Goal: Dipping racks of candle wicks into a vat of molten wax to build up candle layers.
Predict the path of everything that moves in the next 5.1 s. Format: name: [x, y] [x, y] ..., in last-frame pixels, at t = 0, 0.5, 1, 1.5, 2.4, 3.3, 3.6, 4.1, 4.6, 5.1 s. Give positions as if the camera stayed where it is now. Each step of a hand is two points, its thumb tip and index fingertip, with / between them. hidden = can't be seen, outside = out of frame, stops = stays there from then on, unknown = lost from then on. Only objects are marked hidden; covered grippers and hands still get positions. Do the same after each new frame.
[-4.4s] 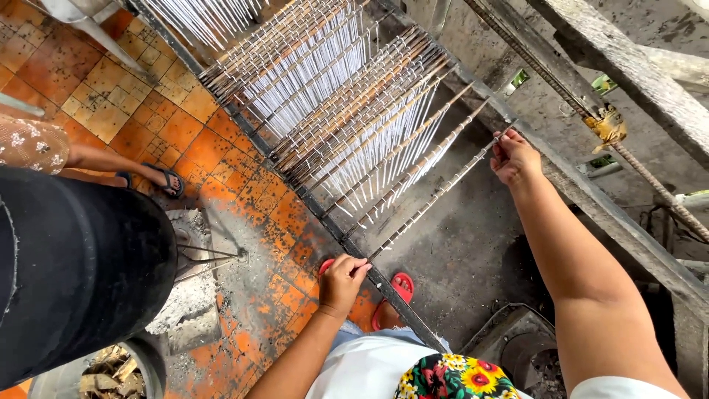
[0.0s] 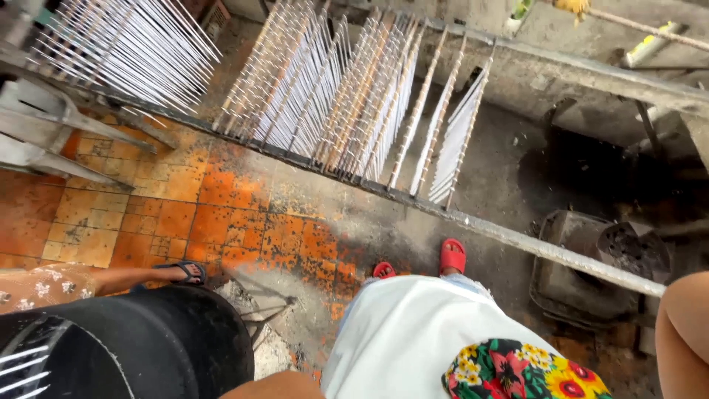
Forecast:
wooden rod with hanging white wicks: [295, 75] [295, 75] [295, 75] [295, 75] [295, 75] [306, 38] [277, 6] outside [49, 80] [119, 345]

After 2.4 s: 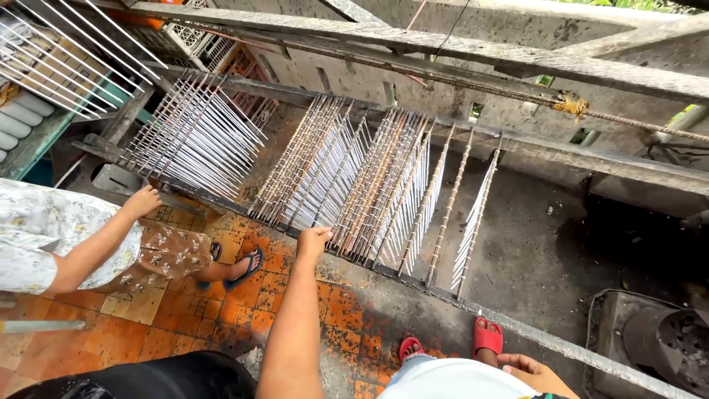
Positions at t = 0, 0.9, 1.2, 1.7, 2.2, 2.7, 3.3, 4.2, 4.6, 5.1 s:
wooden rod with hanging white wicks: [321, 163] [331, 139] [304, 124] [204, 139] [127, 215] outside outside outside outside outside
left hand: [330, 234]/[331, 230] [288, 216]/[292, 210] [249, 216]/[256, 208] [150, 235]/[160, 218] outside/[52, 371] outside outside outside outside outside
right hand: [504, 363]/[496, 358] [488, 362]/[479, 358] [476, 368]/[467, 362] [463, 376]/[455, 369] [477, 377]/[464, 371] [442, 350]/[429, 341] [209, 355]/[209, 362] outside outside outside

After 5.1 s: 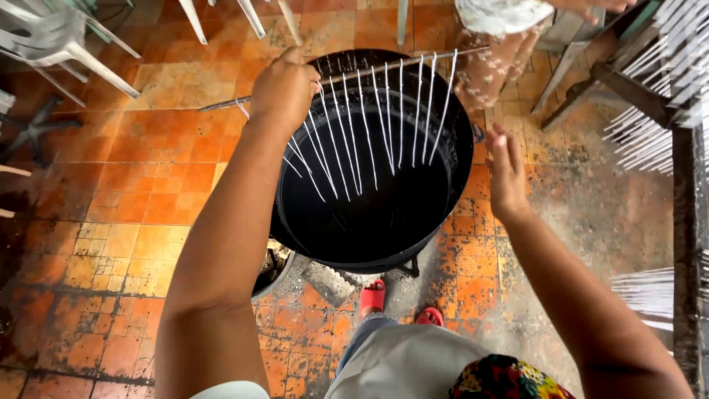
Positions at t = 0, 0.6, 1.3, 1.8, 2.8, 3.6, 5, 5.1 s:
wooden rod with hanging white wicks: [346, 76] [348, 147] [360, 147] [359, 150] [354, 142] [348, 89] [343, 69] [343, 66]
left hand: [316, 84]/[315, 80] [329, 153]/[331, 152] [346, 150]/[347, 149] [348, 153]/[348, 152] [341, 145]/[343, 146] [318, 101]/[316, 104] [298, 82]/[296, 82] [298, 81]/[296, 79]
right hand: [500, 137]/[491, 126] [444, 170]/[441, 163] [420, 180]/[423, 173] [421, 179]/[426, 173] [421, 179]/[425, 173] [432, 173]/[430, 174] [546, 10]/[518, 24] [540, 13]/[523, 30]

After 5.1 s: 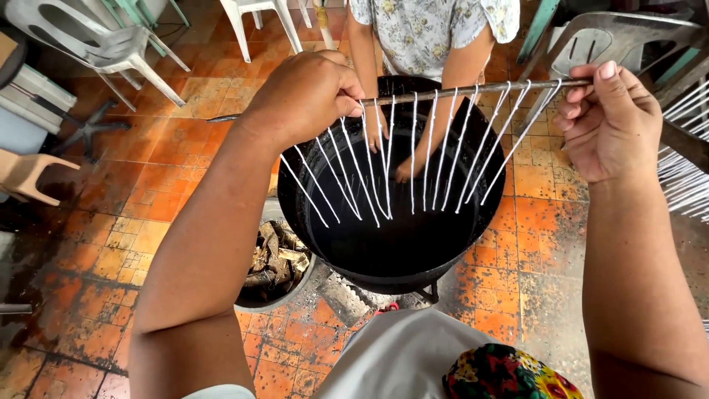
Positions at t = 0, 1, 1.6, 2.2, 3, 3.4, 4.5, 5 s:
wooden rod with hanging white wicks: [404, 98] [388, 114] [374, 102] [366, 105] [361, 73] [368, 69] [395, 53] [411, 69]
left hand: [360, 108]/[358, 106] [470, 102]/[458, 100] [455, 151]/[442, 136] [444, 172]/[434, 147] [438, 208]/[444, 187] [407, 209]/[411, 208] [387, 219]/[393, 197] [328, 197]/[335, 198]
right hand: [602, 63]/[583, 76] [590, 76]/[564, 92] [570, 87]/[546, 98] [558, 87]/[534, 98] [580, 56]/[553, 72] [597, 44]/[569, 58] [645, 35]/[610, 51] [647, 40]/[614, 54]

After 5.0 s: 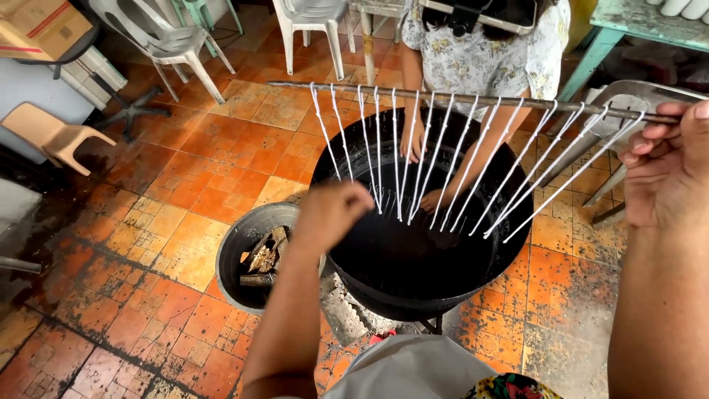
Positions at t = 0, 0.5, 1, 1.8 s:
wooden rod with hanging white wicks: [465, 99] [456, 134] [458, 150] [414, 224]
left hand: [365, 203]/[371, 205] [353, 131]/[359, 117] [375, 157]/[378, 127] [378, 224]/[378, 220]
right hand: [698, 105]/[664, 113] [674, 128]/[647, 137] [662, 136]/[633, 148] [564, 233]/[568, 227]

